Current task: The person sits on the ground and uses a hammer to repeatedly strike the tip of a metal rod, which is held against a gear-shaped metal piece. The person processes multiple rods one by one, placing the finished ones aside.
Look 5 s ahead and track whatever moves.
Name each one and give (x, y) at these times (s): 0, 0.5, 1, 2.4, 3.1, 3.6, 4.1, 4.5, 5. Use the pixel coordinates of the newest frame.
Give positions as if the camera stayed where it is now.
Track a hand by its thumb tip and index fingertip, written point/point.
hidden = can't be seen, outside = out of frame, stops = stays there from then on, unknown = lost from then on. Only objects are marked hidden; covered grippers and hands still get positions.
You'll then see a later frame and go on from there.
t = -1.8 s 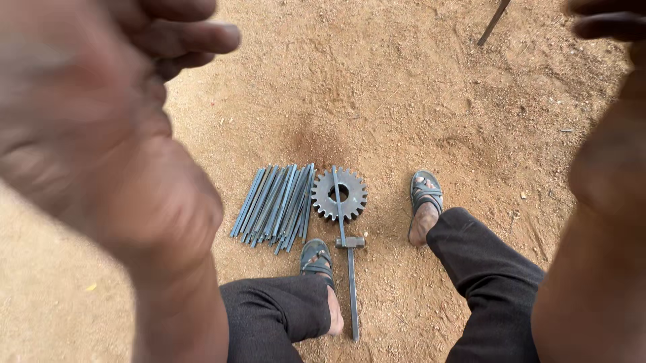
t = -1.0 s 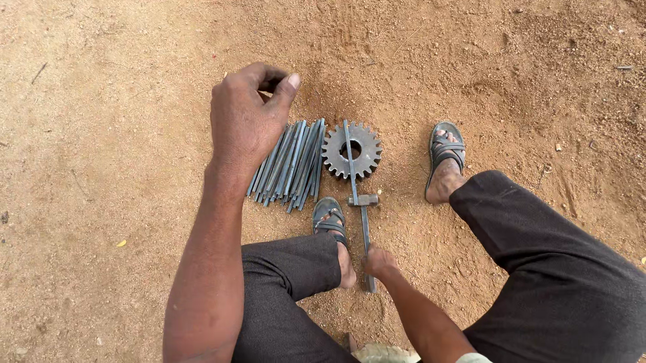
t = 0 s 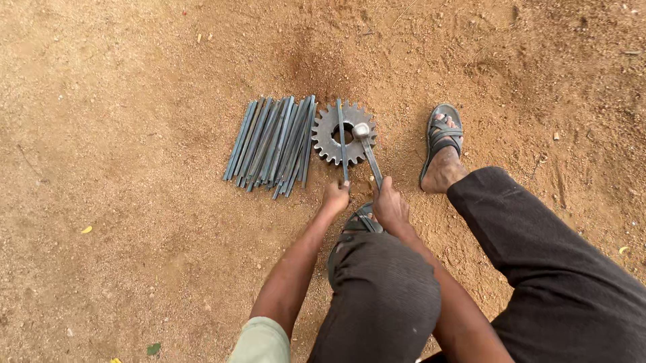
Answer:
metal hammer: (371, 159) (370, 162) (366, 165) (368, 158) (343, 155) (358, 164) (359, 168) stops
blue-grey metal rod: (342, 141) (336, 142) (329, 132) (335, 142) (333, 159) (334, 144) (326, 128) (326, 129) (330, 145)
left hand: (348, 185)/(349, 188) (335, 161)/(348, 164) (324, 139)/(339, 141) (337, 178)/(347, 193) (335, 195)/(346, 204) (338, 178)/(345, 185) (319, 139)/(333, 139) (321, 140)/(334, 141) (343, 177)/(349, 188)
right hand: (376, 185)/(386, 187) (374, 193)/(383, 191) (370, 196)/(383, 192) (364, 183)/(370, 180) (356, 188)/(370, 190) (370, 194)/(379, 199) (371, 196)/(379, 203) (367, 198)/(378, 203) (368, 199)/(374, 205)

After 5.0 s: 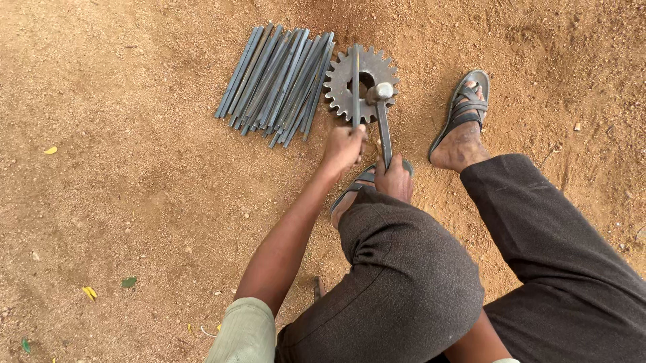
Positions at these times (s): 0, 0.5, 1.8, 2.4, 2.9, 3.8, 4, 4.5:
metal hammer: (384, 127) (406, 105) (393, 135) (386, 136) stops
blue-grey metal rod: (355, 87) (355, 75) (359, 103) (361, 88) (361, 77) (367, 77) (362, 79) (356, 84)
left hand: (363, 129)/(367, 143) (357, 125)/(367, 142) (352, 152)/(355, 154) (357, 117)/(366, 114) (358, 94)/(370, 94) (361, 93)/(374, 96) (359, 91)/(372, 95) (350, 93)/(366, 94)
right hand: (382, 158)/(386, 165) (387, 143)/(394, 151) (389, 166)/(399, 171) (387, 165)/(391, 175) (386, 169)/(391, 177) (384, 172)/(389, 179) stops

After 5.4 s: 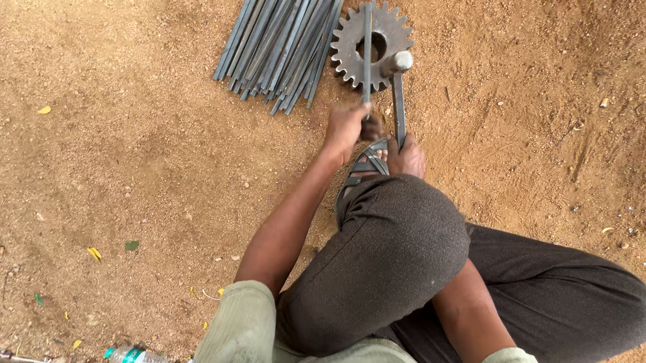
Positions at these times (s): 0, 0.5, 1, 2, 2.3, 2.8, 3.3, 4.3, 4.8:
metal hammer: (399, 103) (441, 82) (412, 88) (400, 115) (401, 115) (404, 99) (393, 88) (404, 111) (405, 110)
blue-grey metal rod: (367, 58) (366, 78) (373, 83) (386, 41) (387, 42) (379, 54) (375, 68) (389, 45) (385, 44)
left hand: (367, 105)/(376, 111) (352, 132)/(357, 144) (356, 135)/(360, 149) (373, 49)/(401, 66) (374, 50)/(400, 65) (360, 110)/(358, 120) (357, 120)/(358, 126) (379, 53)/(400, 68) (376, 58)/(396, 65)
right hand: (392, 139)/(397, 147) (405, 111)/(408, 114) (399, 125)/(404, 133) (395, 141)/(400, 148) (395, 142)/(400, 150) (394, 137)/(398, 150) (388, 123)/(394, 131) (397, 139)/(402, 147) (396, 140)/(403, 149)

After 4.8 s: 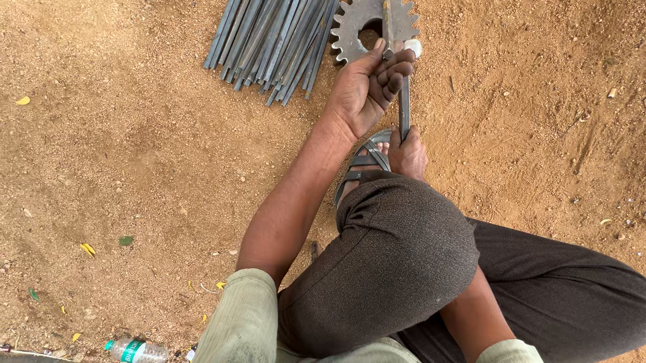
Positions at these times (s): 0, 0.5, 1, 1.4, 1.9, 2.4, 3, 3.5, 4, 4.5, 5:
metal hammer: (405, 97) (405, 97) (406, 96) (401, 92) (419, 87) (410, 93) (409, 92) (408, 91) (408, 94) (407, 93) (407, 88)
blue-grey metal rod: (388, 26) (386, 26) (383, 27) (376, 44) (372, 48) (372, 51) (386, 25) (388, 21) (450, 18) stops
rust-tinged metal rod: hidden hidden hidden hidden hidden hidden hidden hidden hidden (316, 27) (333, 40)
left hand: (377, 43)/(400, 52) (376, 43)/(401, 53) (373, 41)/(400, 49) (366, 98)/(376, 117) (359, 96)/(366, 119) (353, 100)/(368, 115) (375, 35)/(394, 50) (385, 29)/(397, 50) (340, 78)/(337, 75) (304, 86)/(299, 81) (325, 112)/(332, 113)
right hand: (395, 129)/(401, 138) (394, 129)/(400, 139) (396, 128)/(401, 139) (391, 130)/(396, 143) (395, 108)/(398, 113) (403, 129)/(408, 138) (399, 126)/(404, 136) stops

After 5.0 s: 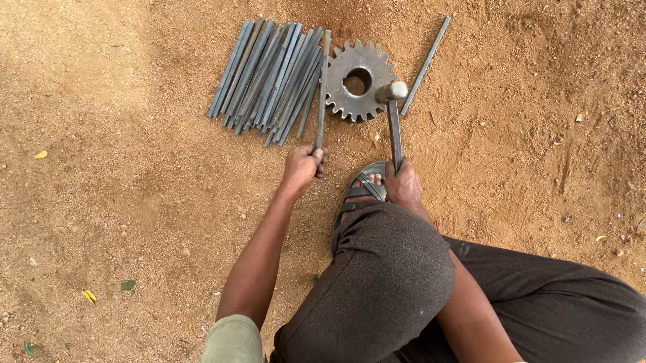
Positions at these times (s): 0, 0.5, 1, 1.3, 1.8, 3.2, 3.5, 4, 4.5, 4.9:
rust-tinged metal rod: (323, 93) (360, 80) (360, 78) (358, 84) (356, 99) (369, 86) (368, 82) (370, 83) (371, 85) (368, 96)
left hand: (320, 154)/(327, 154) (357, 109)/(368, 114) (350, 89)/(372, 96) (349, 94)/(366, 105) (353, 141)/(364, 155) (356, 97)/(377, 104) (355, 92)/(378, 100) (358, 94)/(376, 107) (354, 95)/(376, 107) (366, 113)/(373, 118)

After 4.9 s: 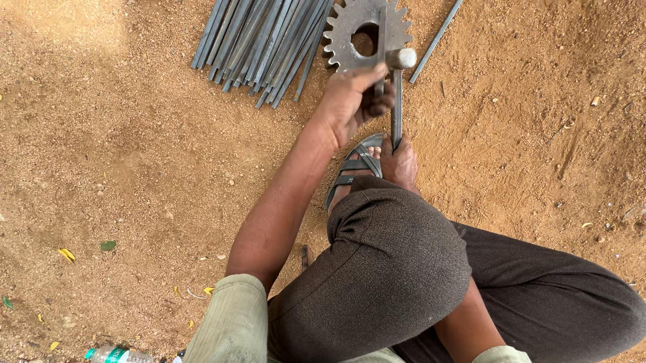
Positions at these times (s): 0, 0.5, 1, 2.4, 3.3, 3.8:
metal hammer: (398, 101) (418, 79) (378, 81) (414, 93) (401, 97) (403, 96)
rust-tinged metal rod: (382, 50) (373, 37) (362, 51) (392, 27) (497, 5) (497, 5)
grey metal rod: (312, 48) (312, 48) (312, 48) (312, 48) (312, 48) (320, 27)
left hand: (380, 71)/(386, 79) (348, 88)/(356, 104) (342, 94)/(349, 107) (385, 41)/(398, 59) (286, 86)/(277, 76) (292, 90)/(285, 81)
right hand: (386, 137)/(390, 147) (397, 126)/(400, 136) (375, 126)/(381, 133) (398, 132)/(402, 143) (387, 134)/(392, 142) (389, 134)/(391, 144)

